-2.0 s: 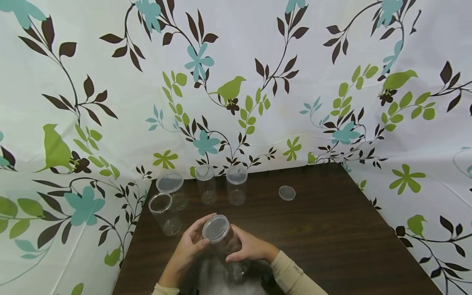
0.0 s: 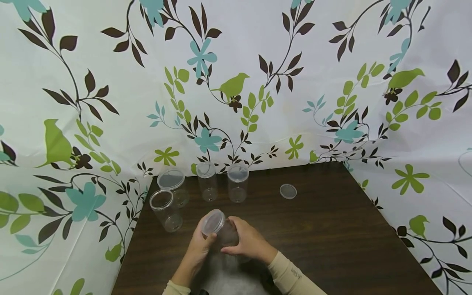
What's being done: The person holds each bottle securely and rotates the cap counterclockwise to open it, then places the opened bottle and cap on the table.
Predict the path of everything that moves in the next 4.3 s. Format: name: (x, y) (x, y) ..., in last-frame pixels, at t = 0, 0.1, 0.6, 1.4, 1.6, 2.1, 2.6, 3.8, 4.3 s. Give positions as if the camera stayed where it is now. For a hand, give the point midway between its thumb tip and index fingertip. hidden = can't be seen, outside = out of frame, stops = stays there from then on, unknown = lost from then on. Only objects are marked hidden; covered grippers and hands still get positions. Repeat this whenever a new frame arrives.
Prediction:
slim clear plastic jar: (227, 238) (226, 235) (229, 235) (231, 260) (231, 259) (225, 239) (225, 235) (229, 240) (231, 233)
small translucent round lid: (213, 222) (212, 221) (216, 217) (212, 237) (213, 237) (210, 223) (212, 220) (215, 218) (218, 215)
left hand: (212, 222) (212, 221) (210, 220) (209, 233) (211, 234) (209, 220) (211, 219) (212, 223) (215, 222)
right hand: (221, 238) (222, 236) (223, 235) (219, 260) (219, 259) (220, 239) (220, 237) (220, 238) (224, 233)

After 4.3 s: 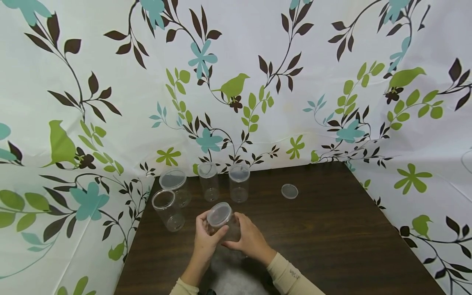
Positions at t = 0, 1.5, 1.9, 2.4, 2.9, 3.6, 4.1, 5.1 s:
slim clear plastic jar: (232, 232) (230, 235) (234, 237) (233, 254) (233, 242) (232, 236) (234, 255) (230, 239)
small translucent round lid: (219, 215) (218, 219) (224, 215) (219, 231) (219, 223) (219, 219) (219, 230) (216, 221)
left hand: (216, 221) (216, 224) (215, 224) (213, 231) (216, 226) (217, 225) (213, 230) (216, 225)
right hand: (225, 232) (225, 236) (227, 235) (224, 247) (223, 242) (224, 237) (224, 249) (223, 240)

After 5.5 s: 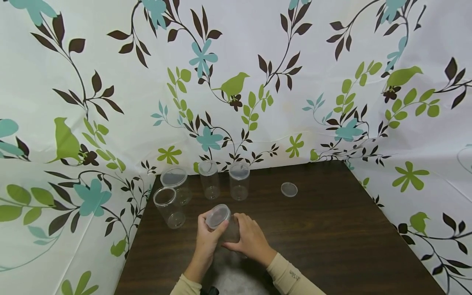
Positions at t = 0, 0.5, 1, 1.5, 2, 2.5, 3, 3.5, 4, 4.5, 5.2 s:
slim clear plastic jar: (229, 232) (229, 232) (230, 232) (232, 232) (246, 212) (264, 189) (267, 181) stops
small translucent round lid: (218, 216) (212, 215) (200, 217) (198, 216) (202, 218) (201, 222) (197, 229) (182, 241) (170, 246) (169, 244) (166, 242)
left hand: (217, 220) (211, 217) (200, 220) (198, 216) (201, 217) (200, 224) (197, 231) (180, 246) (166, 251) (165, 250) (161, 248)
right hand: (225, 235) (225, 236) (226, 235) (229, 231) (244, 211) (264, 187) (267, 180) (266, 180) (266, 182) (266, 183) (270, 186)

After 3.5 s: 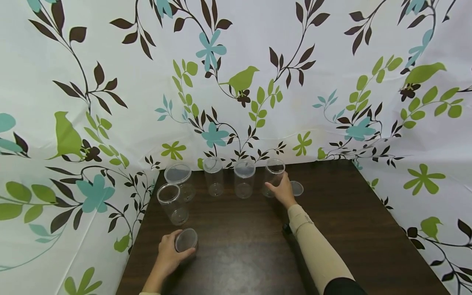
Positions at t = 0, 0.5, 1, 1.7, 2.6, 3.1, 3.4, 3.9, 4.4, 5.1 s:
small translucent round lid: (186, 240) (174, 244) (173, 242) stops
wider clear plastic jar: (244, 184) (244, 184) (244, 184) (244, 184) (244, 184) (243, 183) (244, 186) (238, 202) (232, 220) (235, 230)
wider translucent round lid: (245, 169) (245, 169) (245, 169) (245, 169) (245, 169) (244, 169) (244, 170) (236, 180) (226, 196) (225, 207)
left hand: (183, 244) (169, 249) (168, 247) (165, 245) (163, 247) unknown
right hand: (272, 179) (272, 180) (272, 182) (277, 185) (247, 184) (245, 180) (244, 181) (239, 194) (231, 211) (230, 220)

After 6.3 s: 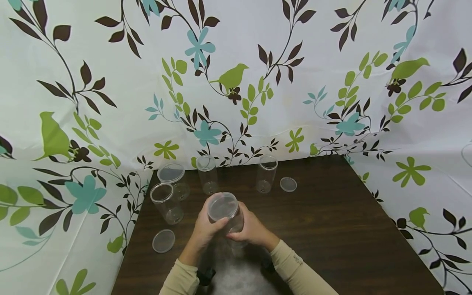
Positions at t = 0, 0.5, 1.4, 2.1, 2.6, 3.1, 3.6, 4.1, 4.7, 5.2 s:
wider translucent round lid: (223, 206) (223, 203) (223, 207) (224, 202) (221, 211) (224, 205) (228, 202) (225, 208) (228, 201) (231, 199)
left hand: (223, 208) (223, 205) (225, 208) (223, 204) (222, 209) (223, 205) (216, 203) (220, 207) (227, 202) (213, 202)

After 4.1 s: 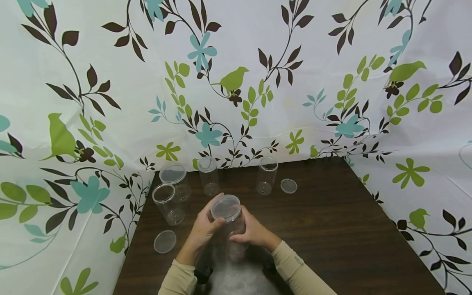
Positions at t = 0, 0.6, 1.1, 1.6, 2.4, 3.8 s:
wider clear plastic jar: (233, 229) (235, 221) (236, 222) (236, 226) (235, 219) (236, 220)
wider translucent round lid: (226, 207) (229, 200) (232, 199) (230, 203) (229, 199) (229, 199)
right hand: (228, 225) (231, 217) (232, 217) (232, 221) (231, 216) (231, 215)

